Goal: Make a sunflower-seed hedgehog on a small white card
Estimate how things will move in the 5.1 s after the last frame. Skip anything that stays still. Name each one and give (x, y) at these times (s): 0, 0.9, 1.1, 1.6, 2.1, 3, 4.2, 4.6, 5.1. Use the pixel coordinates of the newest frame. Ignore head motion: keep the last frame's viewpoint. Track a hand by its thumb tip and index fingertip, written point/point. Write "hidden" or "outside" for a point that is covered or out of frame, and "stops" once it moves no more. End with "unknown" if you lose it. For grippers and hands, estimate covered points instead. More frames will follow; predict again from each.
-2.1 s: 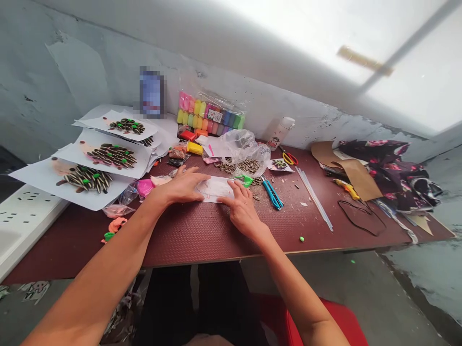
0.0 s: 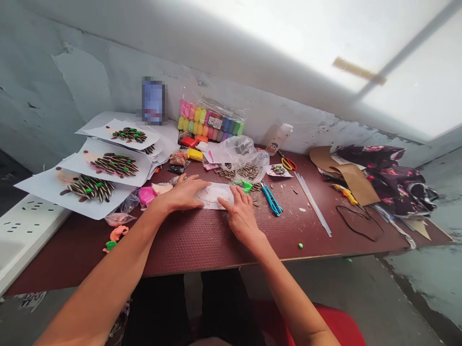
small plastic packet of white clay: hidden hidden hidden hidden hidden (181, 180) (208, 178) stops
left hand: (203, 204)/(211, 186) (203, 204)/(210, 185) (203, 204)/(210, 185) (203, 204)/(210, 186) (200, 194)/(211, 180) (179, 181)/(184, 179) (211, 174)/(206, 174) (210, 178)/(208, 176) (207, 178)/(205, 168)
right hand: (229, 209)/(217, 199) (223, 208)/(211, 198) (223, 203)/(212, 193) (219, 197)/(210, 190) (221, 200)/(210, 194) (224, 177)/(219, 179) (213, 177)/(213, 183) (209, 182)/(208, 180) (212, 185)/(209, 184)

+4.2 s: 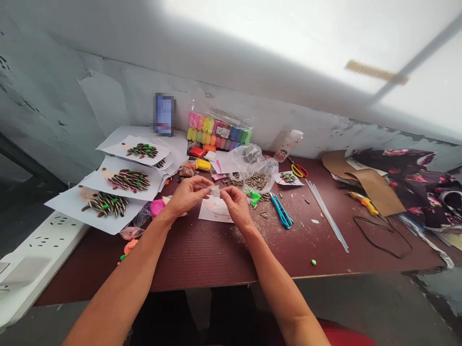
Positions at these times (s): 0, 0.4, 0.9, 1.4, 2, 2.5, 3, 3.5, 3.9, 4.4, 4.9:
left hand: (219, 189)/(214, 187) (217, 192)/(216, 189) (214, 192)/(213, 182) (214, 194)/(214, 185) (218, 192)/(213, 189) (216, 193)/(214, 186) (219, 197)/(217, 194) (218, 192)/(215, 191) (210, 193)/(213, 190) (212, 196)/(218, 193) (218, 197)/(218, 200)
right hand: (220, 191)/(220, 196) (216, 195)/(216, 193) (220, 198)/(217, 197) (215, 200)/(215, 199) stops

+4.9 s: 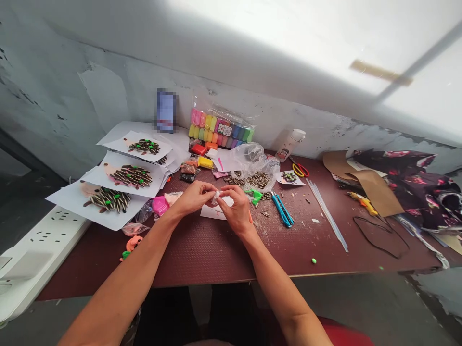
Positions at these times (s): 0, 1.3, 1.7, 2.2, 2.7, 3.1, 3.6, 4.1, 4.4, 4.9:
small plastic packet of white clay: (217, 196) (218, 195) (217, 194) (219, 193) (220, 193) (220, 193) (218, 192) (219, 194) (213, 191) (194, 185)
left hand: (220, 195)/(220, 198) (217, 194)/(217, 195) (214, 195)/(218, 188) (220, 191)/(218, 187) (221, 194)/(224, 184) (221, 195)/(221, 188) (221, 192)/(216, 187) (225, 194)/(222, 190) (219, 189)/(217, 186) (190, 182)/(192, 180)
right hand: (217, 196)/(218, 197) (218, 195)/(218, 194) (217, 194)/(218, 194) (222, 191)/(221, 195) (223, 191)/(226, 192) (223, 190)/(222, 192) (222, 192)/(219, 190) (221, 195)/(221, 199) (232, 192)/(229, 194) (231, 196)/(227, 197)

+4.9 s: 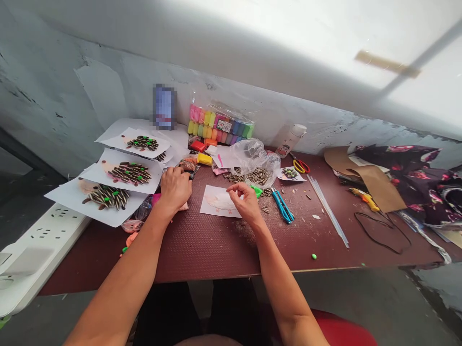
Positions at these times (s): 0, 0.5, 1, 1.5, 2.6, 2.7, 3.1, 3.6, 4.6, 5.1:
small plastic packet of white clay: (193, 181) (178, 176) stops
left hand: (190, 179)/(191, 177) (204, 185)/(208, 186) (204, 189)/(209, 189) (205, 190)/(209, 191) (207, 207)/(210, 194) stops
right hand: (231, 192)/(227, 193) (226, 198)/(224, 200) (220, 197)/(218, 199) (222, 203)/(220, 206) (227, 207)/(215, 204) (230, 205)/(217, 199) (228, 206)/(216, 201) (229, 204)/(219, 197) (234, 211)/(223, 201) (243, 209)/(234, 203)

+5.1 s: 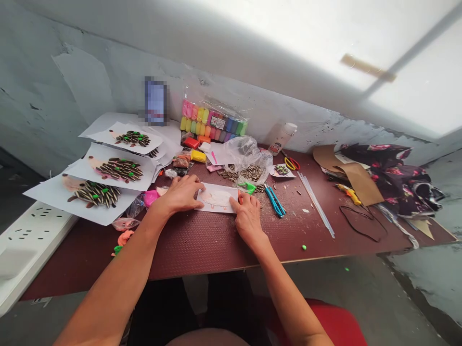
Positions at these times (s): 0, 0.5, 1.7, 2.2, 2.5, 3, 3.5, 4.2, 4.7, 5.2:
small plastic packet of white clay: (171, 173) (171, 173) (171, 173) (184, 175) (193, 177) (208, 179) stops
left hand: (201, 204)/(204, 192) (201, 204)/(204, 192) (193, 184)/(199, 179) (176, 178)/(186, 173) (184, 170)/(191, 170) (213, 180)/(209, 173) (210, 181)/(209, 171) (210, 177)/(209, 166) (212, 180)/(208, 168) (214, 179)/(209, 173)
right hand: (238, 205)/(229, 199) (237, 208)/(229, 203) (228, 184)/(225, 187) (227, 175)/(220, 174) (230, 173)/(224, 175) (209, 181)/(209, 184) (212, 182)/(211, 183) (218, 177)/(215, 178) (209, 181)/(212, 183) (215, 180)/(214, 181)

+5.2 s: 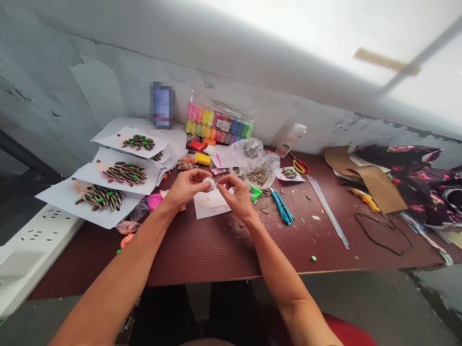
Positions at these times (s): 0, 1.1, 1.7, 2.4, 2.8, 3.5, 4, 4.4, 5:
small plastic packet of white clay: (209, 183) (207, 186) hidden hidden (180, 181) stops
left hand: (217, 184)/(212, 177) (212, 187)/(213, 182) (183, 178)/(187, 176) (183, 176)/(189, 174) (218, 209)/(226, 192) stops
right hand: (218, 184)/(217, 186) (227, 180)/(225, 182) (233, 193)/(231, 194) (231, 199)/(226, 198) (229, 198)/(225, 198) (234, 203)/(224, 199) (237, 202)/(225, 194) (233, 206)/(222, 201) (233, 208)/(224, 204)

